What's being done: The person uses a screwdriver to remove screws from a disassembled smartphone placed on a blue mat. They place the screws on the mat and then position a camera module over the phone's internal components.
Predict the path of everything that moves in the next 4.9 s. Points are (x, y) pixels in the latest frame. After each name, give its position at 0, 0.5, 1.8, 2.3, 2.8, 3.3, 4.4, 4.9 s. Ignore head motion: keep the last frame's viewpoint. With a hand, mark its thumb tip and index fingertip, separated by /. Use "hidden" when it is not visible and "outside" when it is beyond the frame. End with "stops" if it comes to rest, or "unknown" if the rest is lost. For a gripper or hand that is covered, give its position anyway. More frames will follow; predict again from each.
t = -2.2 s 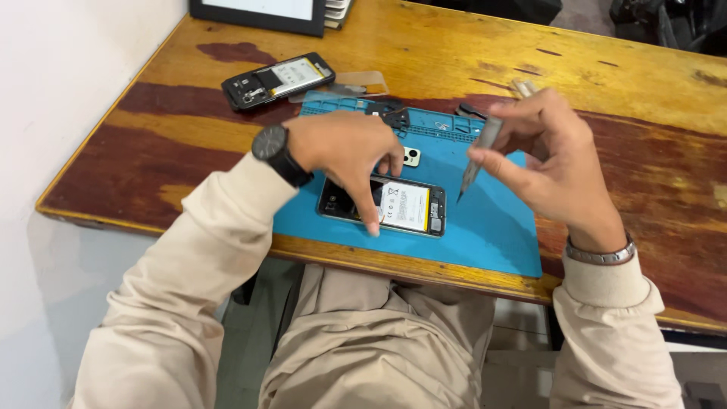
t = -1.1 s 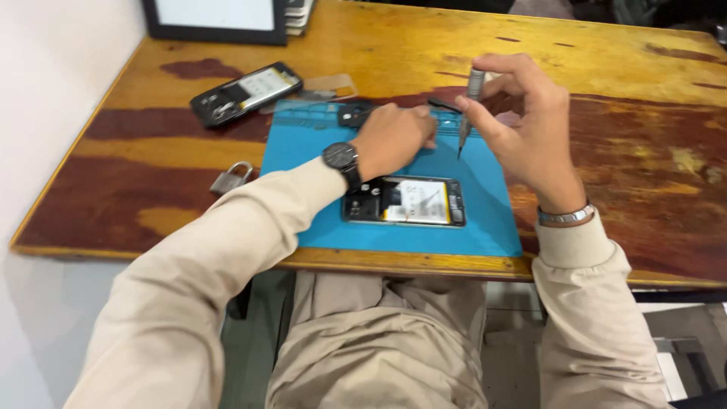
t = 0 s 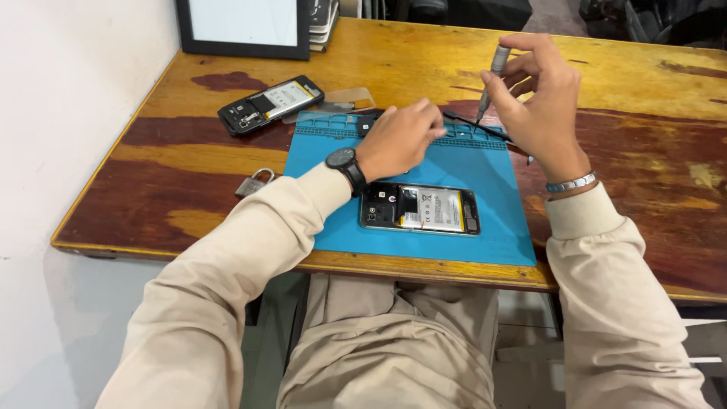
tiny screw: hidden (436, 125) (430, 106) (430, 106) (437, 104) (435, 101) (429, 97) (429, 96)
left hand: (442, 132)/(433, 129) (436, 125)/(427, 124) (429, 101)/(439, 118) (430, 100)/(440, 120) (435, 105)/(437, 116) (425, 89)/(430, 113) (423, 82)/(431, 111) (423, 83)/(431, 111)
right hand: (488, 74)/(505, 48) (489, 73)/(506, 46) (486, 73)/(524, 63) (486, 72)/(523, 66) (489, 72)/(528, 64) (499, 65)/(543, 56) (490, 71)/(533, 63) (490, 71)/(531, 65)

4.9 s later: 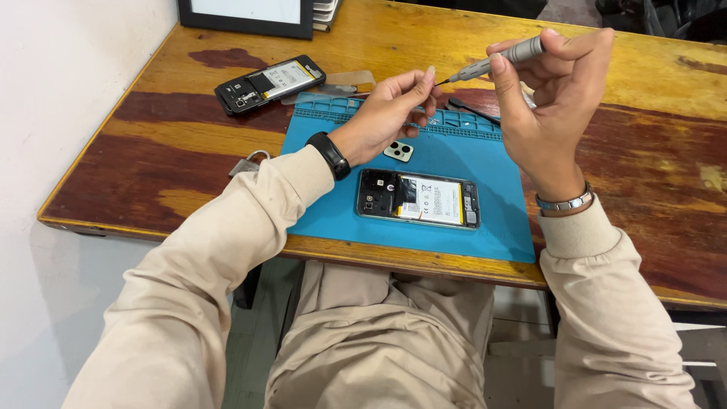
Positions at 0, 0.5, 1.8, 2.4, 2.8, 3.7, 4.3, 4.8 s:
grey precision screwdriver: (493, 64) (495, 63) (371, 126) (363, 130) (362, 129) (380, 128) (469, 49) (490, 39)
tiny screw: (435, 85) (437, 86) (361, 172) (357, 170) (355, 169) (362, 168) hidden hidden
left hand: (429, 71)/(437, 101) (432, 78)/(438, 101) (347, 96)/(355, 171) (334, 74)/(355, 154) (330, 67)/(356, 131) (408, 133)/(403, 124) (430, 112)/(424, 108) (427, 93)/(429, 100)
right hand: (501, 61)/(545, 55) (502, 59)/(547, 53) (369, 122)/(384, 98) (366, 134)/(375, 106) (401, 112)/(380, 112) (390, 132)/(394, 101) (477, 43)/(505, 16) (510, 33)/outside

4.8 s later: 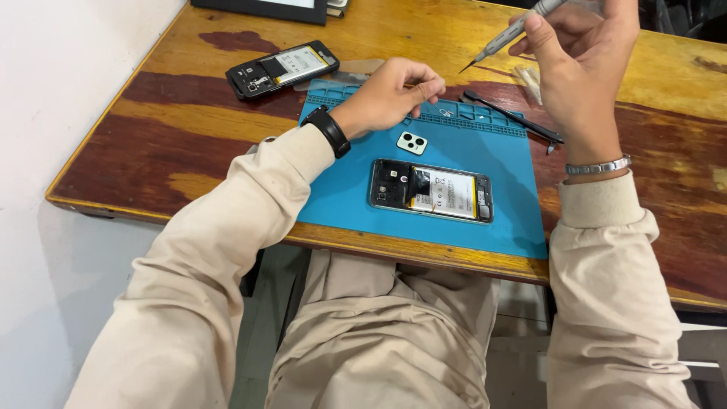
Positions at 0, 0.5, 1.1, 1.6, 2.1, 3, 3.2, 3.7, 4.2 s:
grey precision screwdriver: (513, 31) (508, 29) (499, 38) (496, 40) (417, 107) (388, 154) stops
tiny screw: (443, 85) (442, 69) (441, 71) (443, 71) (383, 156) (375, 197) stops
left hand: (443, 84)/(444, 91) (437, 68)/(442, 86) (440, 66)/(438, 92) (442, 64)/(439, 90) (389, 130)/(363, 160) (360, 182)/(342, 222) (360, 184)/(344, 220) (332, 166)/(359, 169) (325, 164)/(359, 170)
right hand: (534, 25)/outside (525, 24)/outside (512, 33)/(547, 19) (512, 35)/(545, 22) (429, 102)/(456, 77) (392, 159)/(402, 128) (392, 164)/(394, 132) (400, 180)/(396, 136) (429, 165)/(400, 138)

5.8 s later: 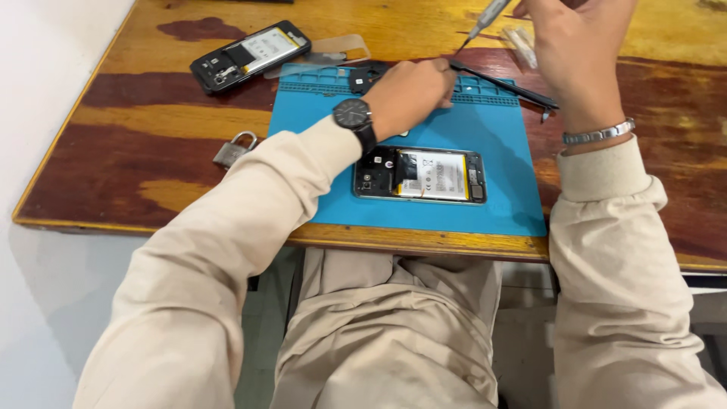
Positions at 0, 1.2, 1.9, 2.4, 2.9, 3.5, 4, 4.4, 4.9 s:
grey precision screwdriver: hidden outside outside outside (462, 15) (401, 93) (394, 103) (392, 113) (387, 109)
tiny screw: hidden (424, 12) (423, 19) (427, 22) (415, 61) (385, 149) stops
left hand: (446, 100)/(442, 90) (419, 16)/(429, 31) (416, 16)/(430, 31) (425, 19)/(433, 34) (417, 32)/(406, 68) (401, 136)/(379, 151) (395, 144)/(374, 149) (384, 155)/(373, 146) (372, 147)/(375, 145)

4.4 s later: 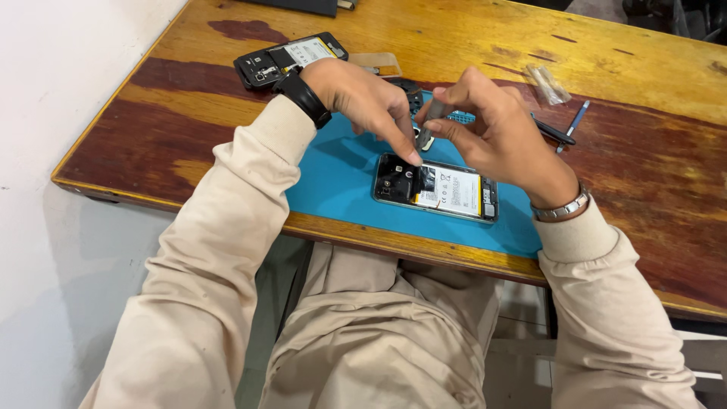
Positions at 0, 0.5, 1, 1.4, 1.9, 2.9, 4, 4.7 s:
left hand: (415, 164)/(402, 156) (404, 156)/(404, 155) (387, 106)/(401, 126) (425, 102)/(437, 99) (450, 118)/(459, 103) (456, 116)/(452, 103) (455, 115)/(458, 100) (457, 113)/(462, 98)
right hand: (431, 123)/(448, 106) (425, 131)/(443, 107) (437, 119)/(451, 107) (483, 106)/(464, 106) (482, 98)/(450, 99) (437, 113)/(455, 92) stops

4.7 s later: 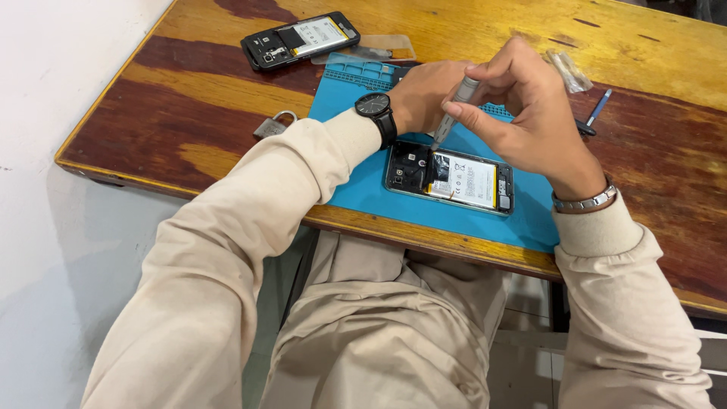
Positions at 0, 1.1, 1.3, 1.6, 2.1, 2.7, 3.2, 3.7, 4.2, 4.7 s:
grey precision screwdriver: (453, 110) (537, 47) (540, 44) (545, 43) (549, 43) (552, 44) (546, 40) (545, 37) (544, 38) (540, 41)
tiny screw: hidden hidden hidden hidden hidden hidden (474, 57) (481, 66) (484, 67) (482, 75)
left hand: (468, 106)/(474, 90) (472, 105)/(475, 97) (471, 102)/(470, 99) (452, 95)/(454, 86) (443, 110)/(453, 111) (455, 106)/(452, 93) (474, 56)/(464, 86) (480, 73)/(470, 84) (482, 66)/(475, 84) (475, 45)/(466, 89)
right hand: (453, 107)/(478, 83) (555, 35)/(580, 8) (565, 34)/(594, 2) (567, 29)/(596, 7) (565, 26)/(584, 18) (569, 20)/(590, 19) (568, 19)/(595, 11) (579, 13)/outside (575, 16)/outside (559, 24)/(596, 7)

